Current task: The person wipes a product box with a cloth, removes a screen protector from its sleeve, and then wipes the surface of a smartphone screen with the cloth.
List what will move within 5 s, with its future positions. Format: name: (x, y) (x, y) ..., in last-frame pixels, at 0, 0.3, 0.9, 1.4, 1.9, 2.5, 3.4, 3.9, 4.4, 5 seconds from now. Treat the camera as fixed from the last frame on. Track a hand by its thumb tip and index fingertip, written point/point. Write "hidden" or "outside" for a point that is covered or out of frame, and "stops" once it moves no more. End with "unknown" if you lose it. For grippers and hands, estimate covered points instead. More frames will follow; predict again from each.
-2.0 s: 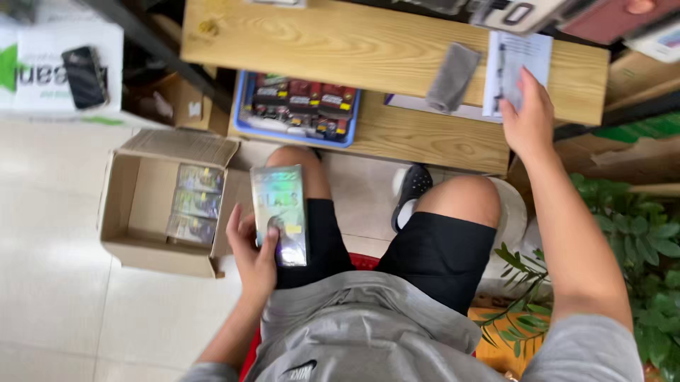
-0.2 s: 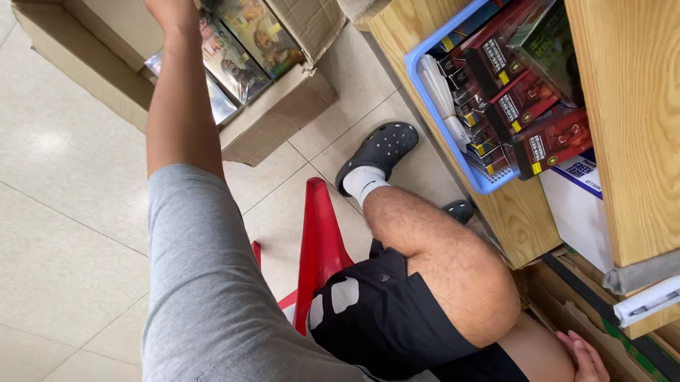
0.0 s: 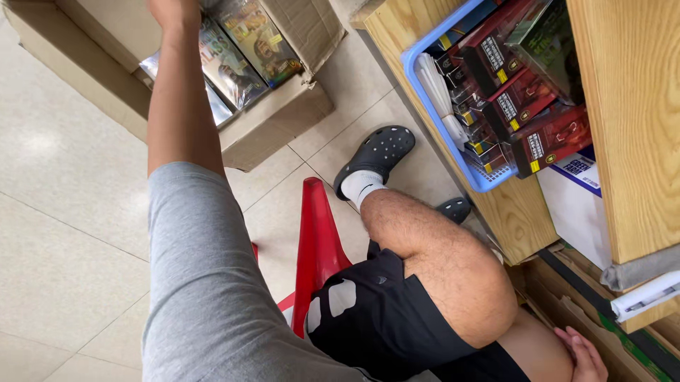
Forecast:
holographic screen protector box: hidden hidden (268, 31) (490, 371) stops
holographic screen protector box: (545, 46) (545, 46) (545, 46) (545, 46) hidden hidden hidden (418, 149) (588, 343) outside
right hand: (572, 336)/(566, 329) (582, 334)/(576, 330) (609, 359)/(601, 354) outside (632, 368)/(626, 363) (559, 292)/(589, 278) (548, 296)/(573, 288) (545, 326)/(567, 329) (536, 313)/(546, 298) (585, 343)/(573, 326)

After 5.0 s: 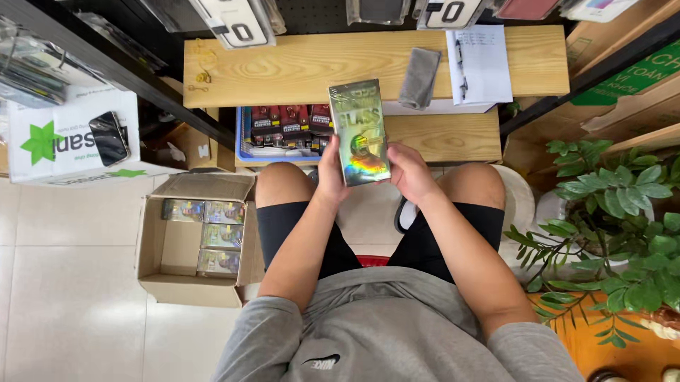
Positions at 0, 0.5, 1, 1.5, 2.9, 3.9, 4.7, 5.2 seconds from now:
holographic screen protector box: (359, 133) (325, 129) (316, 122) (318, 117) (292, 223) (290, 321) stops
gray cleaning cloth: (419, 77) (419, 77) (419, 77) (419, 77) (394, 114) (369, 277) (386, 256) (396, 263)
left hand: (333, 130)/(360, 125) (299, 127)/(333, 116) (294, 123)/(323, 108) (294, 121)/(326, 105) (270, 215)/(277, 198) (348, 263)/(335, 232) (360, 238)/(346, 233) (355, 231)/(345, 231)
right hand: (388, 149)/(379, 151) (443, 172)/(448, 167) (484, 187)/(477, 183) (575, 251)/(536, 234) (427, 100)/(429, 99) (374, 229)/(372, 226) (411, 189)/(420, 213) (396, 208)/(409, 202)

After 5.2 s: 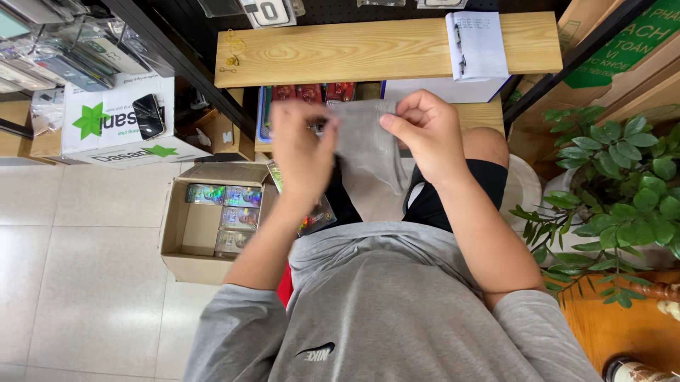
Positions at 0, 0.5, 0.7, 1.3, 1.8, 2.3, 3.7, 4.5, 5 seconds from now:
gray cleaning cloth: (368, 138) (370, 155) (361, 145) (356, 143) (348, 143) (352, 143) (361, 167) (360, 166) (361, 172)
left hand: (342, 120)/(330, 111) (361, 136)/(362, 128) (347, 132)/(352, 128) (346, 128)/(351, 121) (336, 122)/(338, 119) (334, 128)/(337, 126) (337, 165)/(335, 153) (340, 148)/(338, 151) (336, 155)/(337, 159)
right hand: (385, 118)/(397, 115) (366, 156)/(364, 141) (357, 184)/(362, 163) (372, 164)/(367, 163) (366, 169)/(360, 171) (368, 164)/(368, 163) (406, 162)/(402, 156) (394, 145)/(375, 125) (377, 155)/(371, 154)

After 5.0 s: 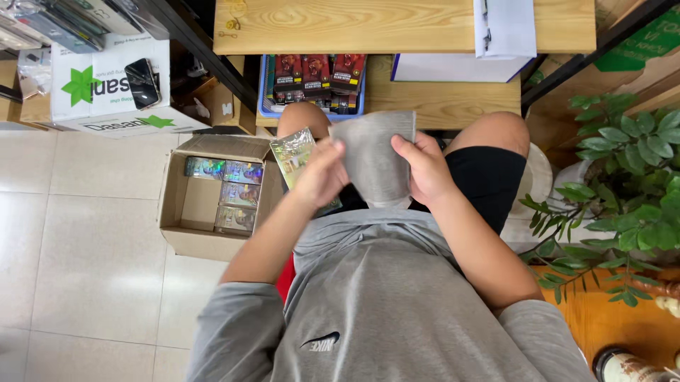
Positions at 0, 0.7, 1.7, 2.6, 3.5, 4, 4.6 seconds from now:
holographic screen protector box: (299, 161) (299, 161) (366, 219) (332, 236) (353, 207) (359, 212) (366, 226)
gray cleaning cloth: (374, 157) (384, 170) (406, 152) (362, 224) (425, 188) (419, 198) (424, 186)
left hand: (347, 137)/(348, 141) (309, 158)/(298, 153) (361, 230)/(362, 210) (342, 219)/(341, 213) (356, 216)/(337, 185) (357, 224)/(344, 197) (359, 231)/(344, 200)
right hand: (391, 138)/(385, 136) (415, 151)/(387, 151) (426, 165)/(418, 143) (361, 271)/(355, 231) (430, 206)/(424, 201) (439, 206)/(430, 197) (448, 177)/(437, 176)

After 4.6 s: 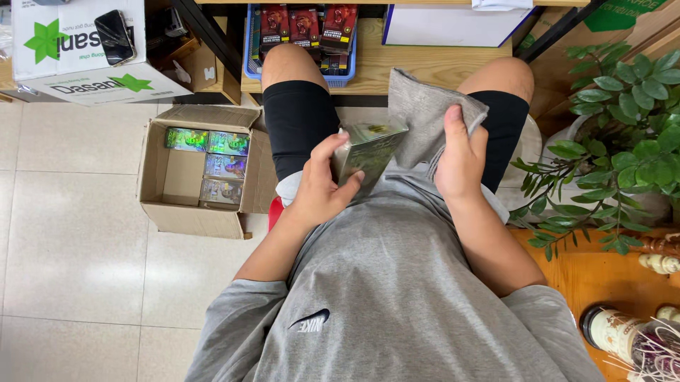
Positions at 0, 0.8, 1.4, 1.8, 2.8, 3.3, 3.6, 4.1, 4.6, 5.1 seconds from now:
holographic screen protector box: (368, 154) (384, 102) (382, 71) (358, 72) (303, 73) (345, 78) (348, 80) (355, 84) (363, 88) (352, 111)
gray cleaning cloth: (427, 119) (444, 111) (451, 110) (387, 67) (377, 129) (434, 117) (366, 76) (362, 80) (423, 79) (377, 67)
left hand: (356, 173)/(342, 133) (365, 128)/(374, 80) (368, 99)/(368, 42) (375, 111)/(349, 52) (304, 78)/(276, 61) (349, 98)/(331, 73) (365, 113)/(358, 98) (363, 117)/(360, 97) (356, 109)/(357, 74) (355, 118)/(353, 97)
right hand: (453, 104)/(440, 108) (470, 101)/(462, 99) (474, 111)/(471, 108) (377, 93)/(376, 72) (380, 130)/(372, 124) (441, 121)/(432, 129) (361, 102)/(355, 82) (355, 108)/(350, 83) (439, 77)/(430, 75) (374, 90)/(368, 73)

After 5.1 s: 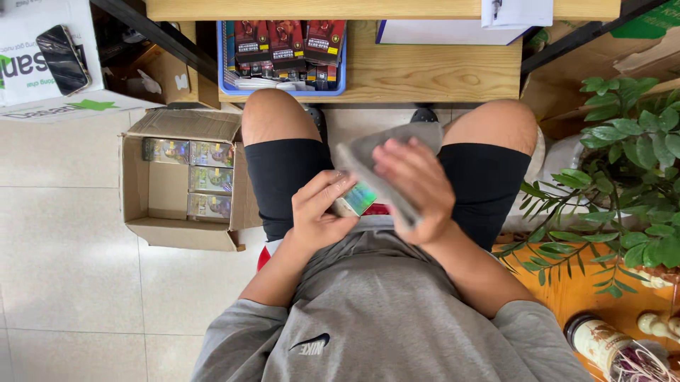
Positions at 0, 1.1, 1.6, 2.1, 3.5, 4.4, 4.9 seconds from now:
holographic screen protector box: (356, 197) (369, 197) (366, 186) hidden (341, 151) (352, 138) (369, 179)
gray cleaning cloth: (385, 164) (423, 171) (397, 167) (354, 194) (348, 197) (349, 194) (415, 125)
left hand: (358, 199)/(357, 185) (368, 215)/(352, 172) (366, 198)/(366, 177) (357, 188)/(322, 145) (320, 138)/(330, 133) (313, 128)/(372, 131) (340, 159)/(378, 154)
right hand: (382, 194)/(374, 167) (454, 147)/(432, 140) (412, 164)/(395, 151) (369, 252)/(347, 216) (353, 230)/(337, 206) (349, 232)/(330, 207) (416, 142)/(413, 104)

